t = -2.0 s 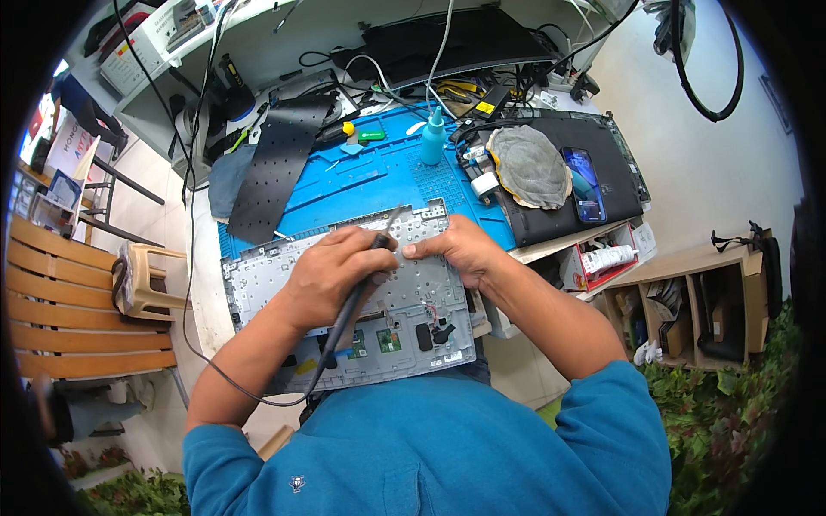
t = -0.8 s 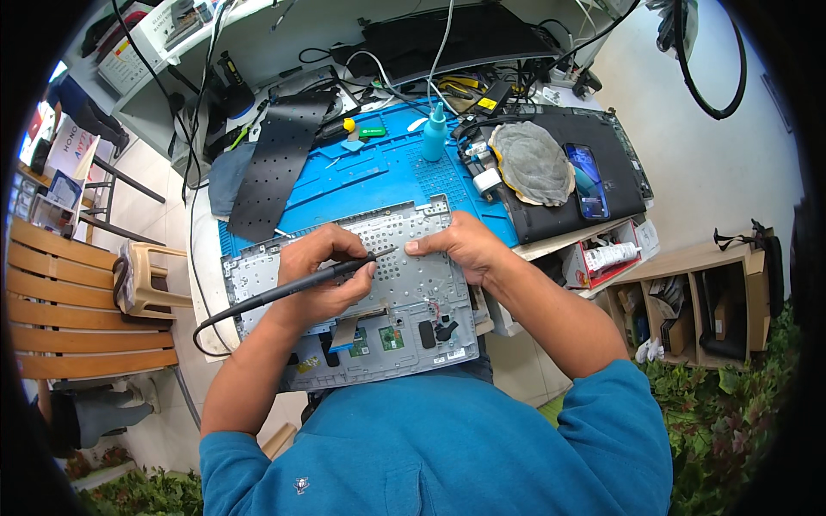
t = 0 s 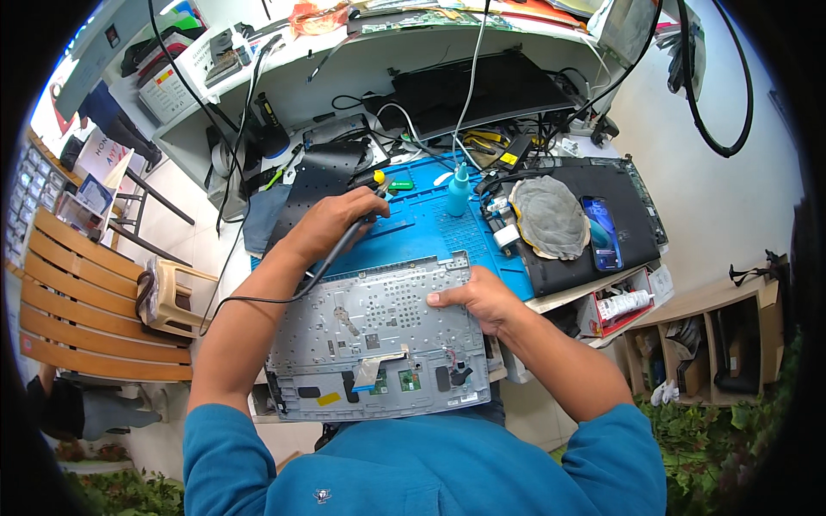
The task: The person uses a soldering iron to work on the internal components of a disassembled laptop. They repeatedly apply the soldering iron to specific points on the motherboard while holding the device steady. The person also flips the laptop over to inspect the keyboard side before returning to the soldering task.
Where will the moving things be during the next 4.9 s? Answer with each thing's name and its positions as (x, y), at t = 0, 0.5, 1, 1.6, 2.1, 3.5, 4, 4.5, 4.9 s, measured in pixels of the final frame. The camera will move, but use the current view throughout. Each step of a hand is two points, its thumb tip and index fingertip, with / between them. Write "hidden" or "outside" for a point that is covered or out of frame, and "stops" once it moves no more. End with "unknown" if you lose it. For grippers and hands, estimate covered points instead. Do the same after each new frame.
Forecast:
black corded soldering iron: (357, 223) (367, 227) (391, 296) (384, 297) (346, 310) (354, 327) stops
left hand: (367, 227)/(382, 213) (375, 228)/(393, 216) (409, 305)/(420, 288) (410, 301)/(415, 285) (378, 308)/(382, 292) (389, 322)/(384, 311) stops

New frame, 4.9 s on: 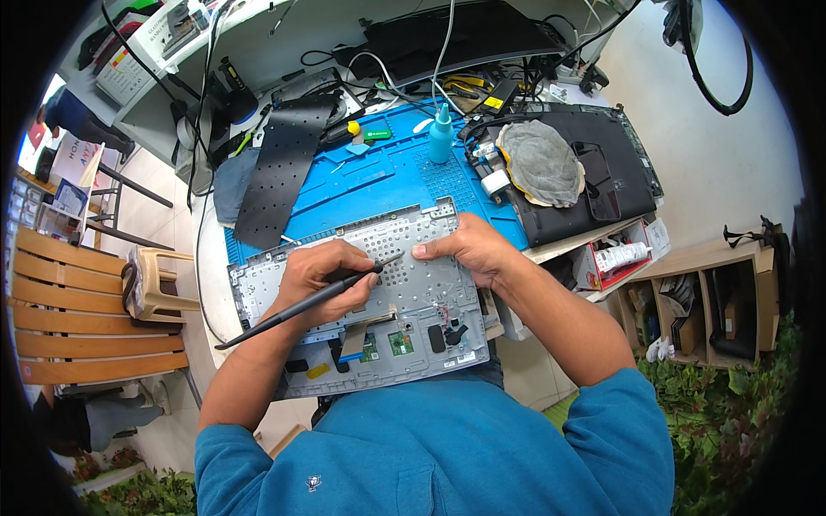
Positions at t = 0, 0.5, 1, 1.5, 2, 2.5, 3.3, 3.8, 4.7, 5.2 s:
black corded soldering iron: (334, 289) (321, 267) (324, 264) (324, 265) (324, 267) (324, 269) (325, 268) (326, 270) (361, 271) (266, 244)
left hand: (374, 280)/(368, 268) (371, 262)/(366, 253) (375, 259)/(365, 255) (376, 260)/(367, 256) (373, 259)/(364, 255) (374, 261)/(366, 258) (374, 261)/(365, 257) (375, 262)/(367, 259) (389, 276)/(402, 255) (289, 246)/(302, 201)

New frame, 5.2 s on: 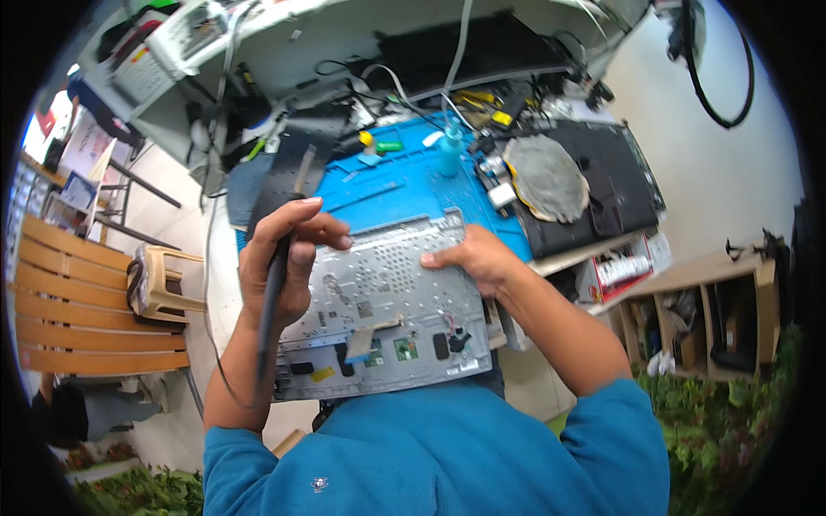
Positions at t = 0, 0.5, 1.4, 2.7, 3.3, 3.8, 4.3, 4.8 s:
black corded soldering iron: (283, 245) (149, 256) (175, 253) (178, 255) (102, 242) (118, 241) (169, 256) (184, 261)
left hand: (305, 248)/(319, 205) (129, 248)/(161, 213) (152, 249)/(186, 222) (155, 248)/(191, 224) (89, 238)/(102, 213) (100, 245)/(115, 220) (161, 242)/(179, 230) (172, 254)/(192, 246)
right hand: (424, 263)/(416, 248) (429, 260)/(418, 243) (427, 260)/(417, 246) (428, 260)/(416, 245) (436, 257)/(422, 240) (436, 252)/(422, 243) (440, 251)/(431, 238) (446, 252)/(438, 236)

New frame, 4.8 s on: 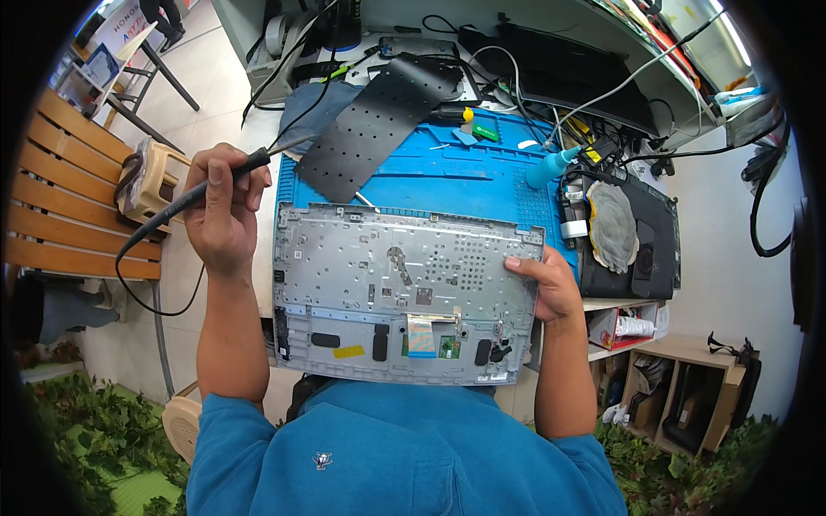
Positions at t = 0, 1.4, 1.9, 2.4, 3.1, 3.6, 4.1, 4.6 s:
black corded soldering iron: (223, 179) (219, 188) (213, 193) (138, 143) outside hidden hidden hidden
left hand: (210, 165)/(241, 162) (206, 179)/(235, 172) (204, 181)/(231, 174) (154, 108)/(168, 96) outside outside outside unknown
right hand: (511, 262)/(502, 241) (518, 249)/(512, 232) (514, 235)/(518, 223) (537, 256)/(537, 242) (534, 280)/(538, 266) stops

